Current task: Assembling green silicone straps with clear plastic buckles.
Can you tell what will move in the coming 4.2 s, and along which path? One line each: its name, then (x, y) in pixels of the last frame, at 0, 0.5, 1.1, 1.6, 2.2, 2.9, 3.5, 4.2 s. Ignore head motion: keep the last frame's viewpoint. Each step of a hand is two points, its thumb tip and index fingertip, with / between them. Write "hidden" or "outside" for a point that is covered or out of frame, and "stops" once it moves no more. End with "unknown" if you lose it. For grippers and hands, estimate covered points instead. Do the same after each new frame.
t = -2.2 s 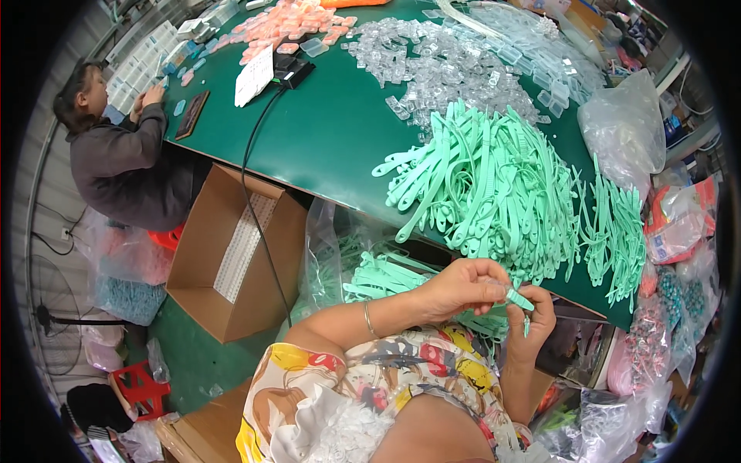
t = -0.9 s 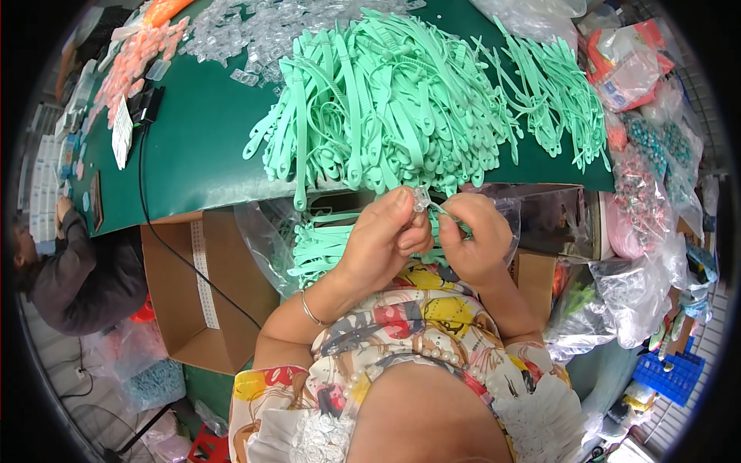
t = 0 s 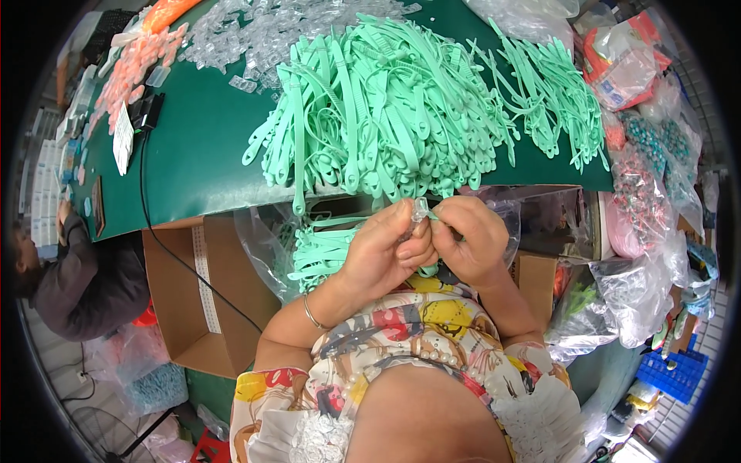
green silicone strap with clear keeper: (435, 218) (436, 214) (428, 222) (429, 227) (431, 264) (445, 230) (432, 241) hidden
clear plastic buckle: (419, 210) (417, 216) (408, 234) (410, 246) (413, 260) (419, 241) (387, 239) hidden
left hand: (396, 196)/(416, 234) (418, 216)/(422, 222) (405, 216)/(413, 223) (418, 225)/(412, 216) (417, 261)/(414, 275) (413, 227)/(421, 241) (323, 279)/(324, 262) (391, 51)/(395, 41)
right hand: (437, 220)/(442, 210) (433, 224)/(436, 214) (421, 235)/(425, 214) (420, 232)/(423, 215) (439, 257)/(442, 268) (438, 247)/(441, 217) (452, 248)/(451, 235) (529, 59)/(526, 60)

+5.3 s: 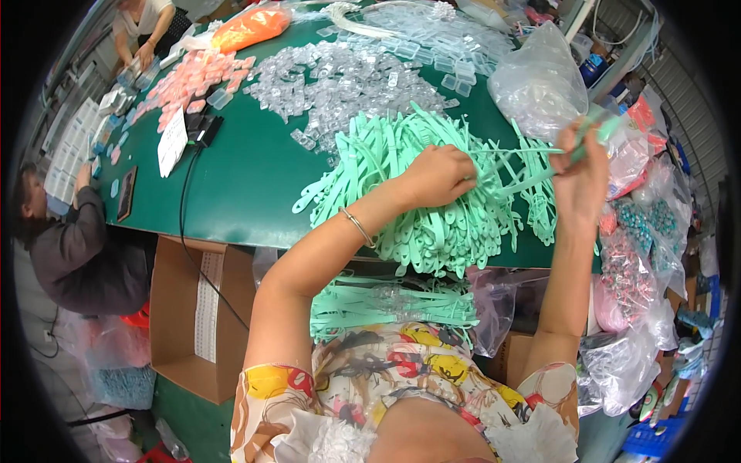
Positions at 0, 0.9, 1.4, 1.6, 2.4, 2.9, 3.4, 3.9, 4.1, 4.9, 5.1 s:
green silicone strap with clear keeper: (600, 131) (554, 238) (492, 259) (487, 264) (479, 268) (469, 277) (483, 278) (470, 290) (467, 295) (471, 306) (478, 298)
green silicone strap: (515, 152) (518, 270) (462, 268) (458, 273) (447, 280) (443, 283) (439, 281) (432, 289) (434, 291) (429, 314) (432, 313)
clear plastic buckle: hidden (311, 134) (438, 248) (442, 267) (436, 276) (431, 280) (424, 283) (417, 295) (416, 297) (410, 308) (413, 305)
left hand: (467, 183)/(469, 177) (308, 141)/(311, 139) (438, 254)/(444, 247) (448, 267)/(446, 260) (426, 260)/(438, 276) (431, 274)/(432, 277) (424, 277)/(427, 276) (422, 281)/(415, 285) (422, 282)/(416, 285) (427, 316)/(421, 317) (422, 305)/(420, 317)
right hand: (593, 128)/(578, 122) (539, 246)/(526, 245) (472, 267)/(464, 258) (468, 271)/(460, 264) (457, 279)/(451, 269) (447, 282)/(451, 269) (454, 277)/(443, 281) (425, 298)/(431, 280) (425, 299)/(431, 279) (437, 309)/(442, 318) (441, 315)/(446, 324)

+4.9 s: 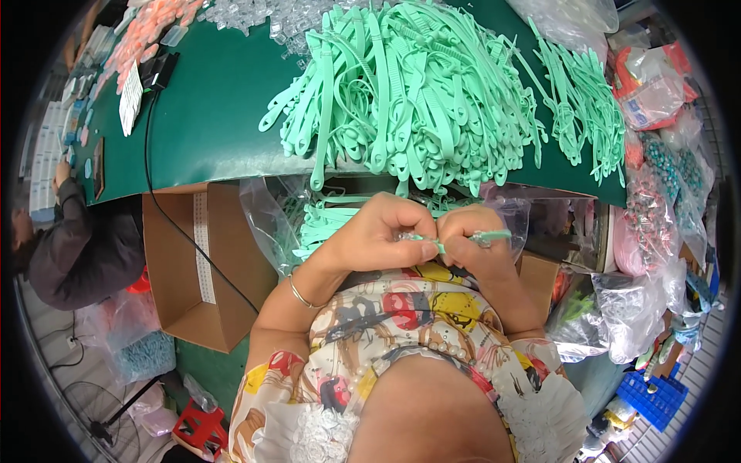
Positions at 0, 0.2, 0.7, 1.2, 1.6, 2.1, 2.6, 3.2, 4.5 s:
green silicone strap with clear keeper: (489, 236) (498, 226) (484, 244) (468, 232) (447, 213) (440, 212) (445, 207) (435, 214) (438, 220)
green silicone strap: (435, 245) (439, 245) (450, 218) (440, 210) hidden hidden hidden hidden hidden
clear plastic buckle: (410, 237) (415, 234) (427, 226) (414, 200) (415, 189) (421, 194) (421, 209) hidden hidden
left hand: (433, 249)/(425, 248) (425, 235)/(423, 251) (427, 218)/(431, 233) (395, 174)/(413, 171) (437, 212)/(436, 202) (407, 187)/(411, 229) (433, 213)/(432, 216) (421, 213)/(424, 215) (427, 220)/(422, 229)
right hand: (446, 238)/(452, 249) (451, 247)/(457, 258) (436, 230)/(444, 204) (438, 216)/(444, 193) (434, 213)/(436, 192) (442, 212)/(446, 203) (445, 210)/(446, 210) (430, 231)/(435, 205) (433, 224)/(441, 211)

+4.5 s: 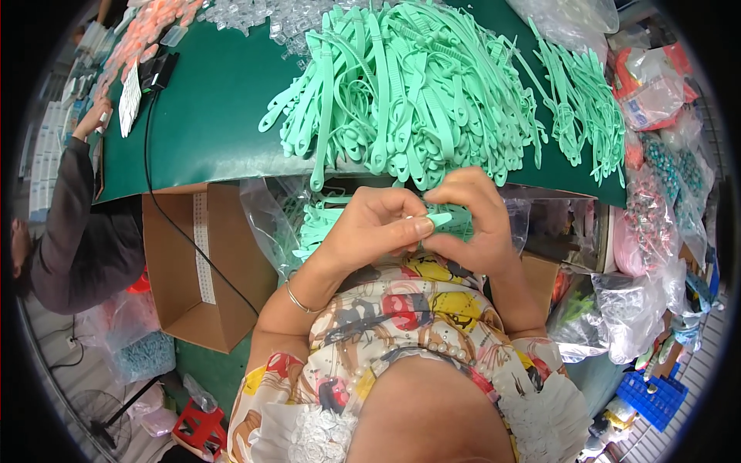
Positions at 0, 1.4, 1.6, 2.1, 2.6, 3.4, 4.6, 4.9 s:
green silicone strap with clear keeper: hidden hidden hidden (533, 59) (659, 78) (613, 40) (580, 184) (570, 183)
green silicone strap: hidden hidden hidden hidden (349, 32) (531, 33) (545, 172) (528, 174)
left hand: (428, 220)/(423, 228) (307, 256)/(307, 238) (316, 237)/(315, 220) (322, 50)/(319, 47) (348, 43)/(337, 47) (479, 45)/(468, 45) outside outside
right hand: (434, 224)/(442, 210) (521, 199)/(520, 193) (544, 82)/(548, 75) (549, 63)/(547, 57) (665, 71)/(655, 60) (575, 7)/(541, 4) (565, 165)/(528, 144) (551, 160)/(522, 135)

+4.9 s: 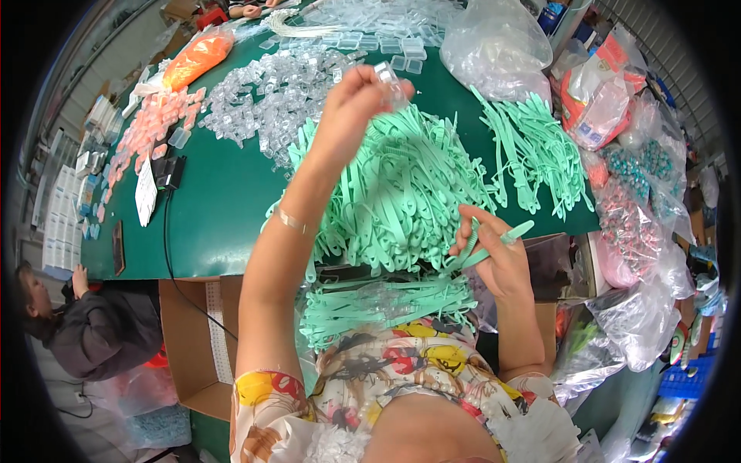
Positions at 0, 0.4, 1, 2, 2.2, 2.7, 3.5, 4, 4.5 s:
green silicone strap with clear keeper: (509, 236) (475, 257) (467, 275) (447, 290) (441, 293) (438, 295) (455, 297) (451, 292) (433, 289)
green silicone strap: (470, 241) (436, 272) (434, 270) (410, 285) (411, 289) (413, 289) (415, 309) (422, 281) (407, 279)
clear plastic buckle: (388, 80) (428, 251) (421, 268) (393, 297) (393, 298) (393, 301) (393, 305) (405, 291) (387, 283)
left hand: (386, 79)/(390, 77) (410, 238)/(428, 251) (407, 258)/(422, 269) (393, 277)/(398, 285) (398, 287)/(395, 292) (400, 289)/(395, 292) (411, 312)/(407, 315) (403, 282)/(412, 296) (380, 280)/(392, 281)
right hand: (486, 223)/(461, 208) (438, 257)/(440, 239) (424, 278)/(431, 261) (409, 298)/(409, 279) (409, 299)/(410, 280) (406, 301)/(411, 278) (421, 305)/(428, 314) (413, 295)/(414, 274) (408, 294)/(412, 275)

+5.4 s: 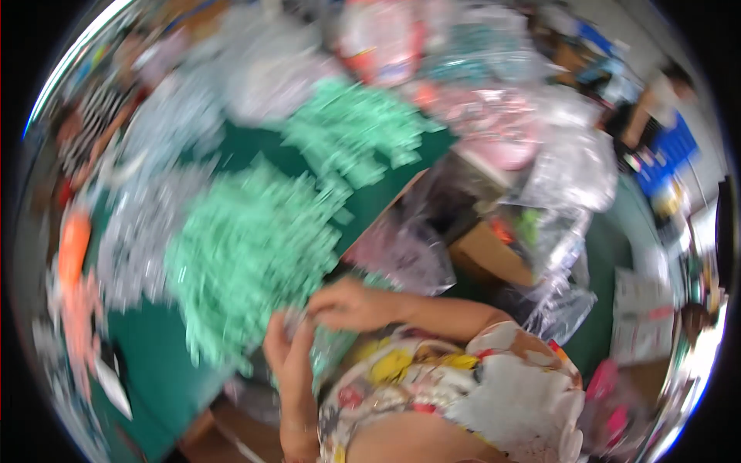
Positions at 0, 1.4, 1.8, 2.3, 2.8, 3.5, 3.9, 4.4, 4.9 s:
green silicone strap with clear keeper: hidden (304, 317) (307, 326) (307, 325) (321, 343) (310, 327) (337, 307) (339, 317) (339, 317)
green silicone strap: hidden hidden hidden hidden hidden hidden (280, 372) (296, 368) (272, 375)
clear plastic buckle: (294, 317) (301, 330) (303, 339) (297, 335) hidden hidden (311, 338) (310, 345) (310, 345)
left hand: (307, 324)/(301, 315) (294, 322)/(301, 318) (294, 329)/(300, 334) (309, 332)/(298, 322) (307, 351)/(313, 356) (294, 340)/(313, 344) (288, 383)/(283, 368) (306, 400)/(292, 386) (247, 301)/(243, 290)
right hand: (321, 321)/(315, 317) (316, 317)/(311, 312) (315, 328)/(305, 316) (319, 323)/(325, 319) (326, 334)/(345, 342) (317, 334)/(302, 319) (348, 315)/(337, 299) (317, 186)/(318, 184) (309, 121)/(311, 123)

